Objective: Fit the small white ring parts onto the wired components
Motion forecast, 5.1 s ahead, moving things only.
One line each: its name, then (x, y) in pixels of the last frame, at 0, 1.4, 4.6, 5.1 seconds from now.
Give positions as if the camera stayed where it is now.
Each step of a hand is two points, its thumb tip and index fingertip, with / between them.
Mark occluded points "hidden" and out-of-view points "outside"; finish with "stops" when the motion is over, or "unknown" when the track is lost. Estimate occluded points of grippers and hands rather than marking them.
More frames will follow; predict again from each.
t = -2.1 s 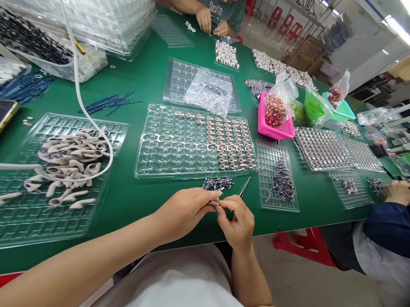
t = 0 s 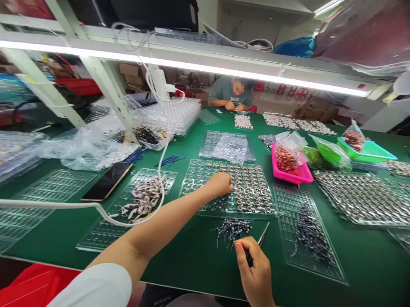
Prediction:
white earbud shell: hidden (225, 220) (220, 227) (219, 226)
small dark wired component: hidden (249, 242) (235, 237) (234, 236)
left hand: (233, 187)/(232, 182) (229, 219)/(231, 221) (233, 239)/(233, 237) (233, 237)/(231, 235)
right hand: (240, 247)/(235, 251) (249, 240)/(245, 238) unknown

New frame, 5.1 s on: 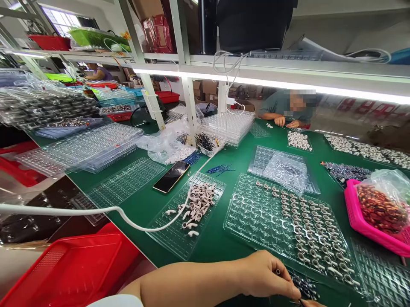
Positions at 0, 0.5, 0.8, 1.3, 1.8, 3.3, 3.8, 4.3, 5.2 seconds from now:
white earbud shell: (277, 272) (283, 277) (286, 281) (281, 278) (283, 284) (295, 288) (295, 288) (293, 286) (297, 300)
small dark wired component: (302, 301) outside outside outside outside (312, 305) outside (310, 305) outside
left hand: (305, 306)/(294, 294) outside/(293, 305) (307, 303)/(293, 302) (305, 299)/(293, 303) (297, 293)/(294, 304) (299, 293)/(311, 299) (297, 293)/(308, 296) (297, 292)/(302, 288) (298, 302)/(303, 305)

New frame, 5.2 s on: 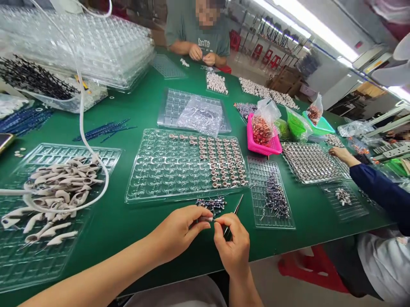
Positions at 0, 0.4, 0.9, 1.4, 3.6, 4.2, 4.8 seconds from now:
left hand: (207, 220)/(213, 218) (207, 219)/(213, 217) (209, 221)/(216, 219) (210, 223)/(216, 221) (75, 178)/(82, 173) (206, 156)/(203, 151) (205, 179)/(202, 182)
right hand: (219, 222)/(217, 222) (218, 225)/(214, 221) (217, 224)/(215, 218) (217, 226)/(214, 222) (218, 227)/(214, 224) (221, 225)/(216, 227) (229, 224)/(225, 221)

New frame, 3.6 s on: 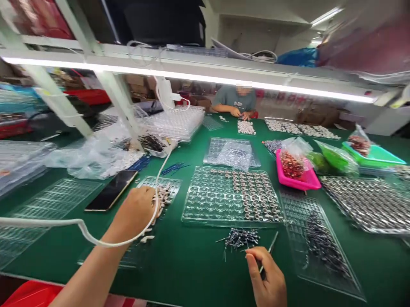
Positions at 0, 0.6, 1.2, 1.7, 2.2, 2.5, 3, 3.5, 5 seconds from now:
metal tweezers: (270, 247) (274, 249) (274, 247) (271, 237) (265, 242) (266, 241) stops
white earbud shell: hidden hidden (235, 203) (237, 229) (233, 233) (232, 242) (232, 241) (233, 243) (241, 241)
small dark wired component: hidden hidden hidden (253, 246) (243, 255) (247, 251) (247, 252) (250, 253) (253, 247)
left hand: (163, 198)/(165, 196) (239, 190)/(236, 185) (239, 209)/(236, 212) (238, 230)/(242, 234) (234, 239)/(240, 242) (245, 250)/(240, 257) (246, 248)/(239, 256) (245, 247)/(241, 257) (245, 246)/(250, 243)
right hand: (251, 259)/(248, 257) (255, 259)/(250, 259) (263, 260)/(259, 256) (257, 250)/(252, 248) (253, 263)/(247, 258) (251, 263)/(248, 256) (253, 262)/(250, 254) (256, 259)/(255, 262) (260, 258)/(258, 255)

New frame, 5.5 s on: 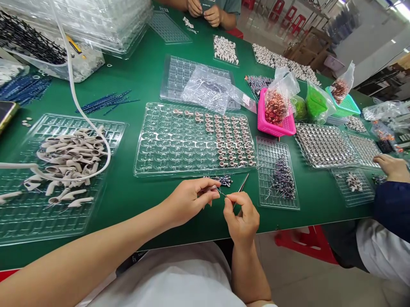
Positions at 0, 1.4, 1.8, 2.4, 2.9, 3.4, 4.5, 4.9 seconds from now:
white earbud shell: (213, 188) (216, 195) (216, 199) (218, 199) (219, 201) (217, 198) hidden hidden
left hand: (218, 193)/(222, 187) (215, 195)/(219, 196) (216, 198)/(219, 200) (219, 200)/(222, 197) (219, 201)/(222, 200) (218, 200)/(223, 197) (223, 157)/(220, 159) (224, 158)/(222, 158)

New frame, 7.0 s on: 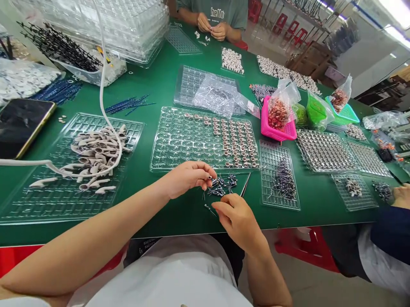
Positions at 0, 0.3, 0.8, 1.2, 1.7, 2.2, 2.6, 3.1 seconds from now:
metal tweezers: (244, 188) (242, 191) (244, 184) (246, 180) (244, 181) stops
white earbud shell: (210, 177) (204, 174) (210, 186) (213, 188) (210, 187) stops
small dark wired component: (209, 208) (205, 204) (229, 192) (226, 193) (226, 192) (224, 194) (224, 192) (228, 194)
left hand: (211, 178)/(215, 178) (203, 176)/(212, 174) (209, 191)/(214, 186) (216, 192)/(222, 191) (226, 191)/(218, 198) (225, 193)/(218, 199) (225, 191)/(217, 197) (221, 191)/(216, 196)
right hand: (223, 208)/(214, 207) (209, 209)/(209, 209) (231, 197)/(229, 198) (234, 190)/(234, 186) (230, 194)/(229, 192) (228, 200)/(227, 197) (228, 198)/(227, 198) (233, 197)/(231, 199)

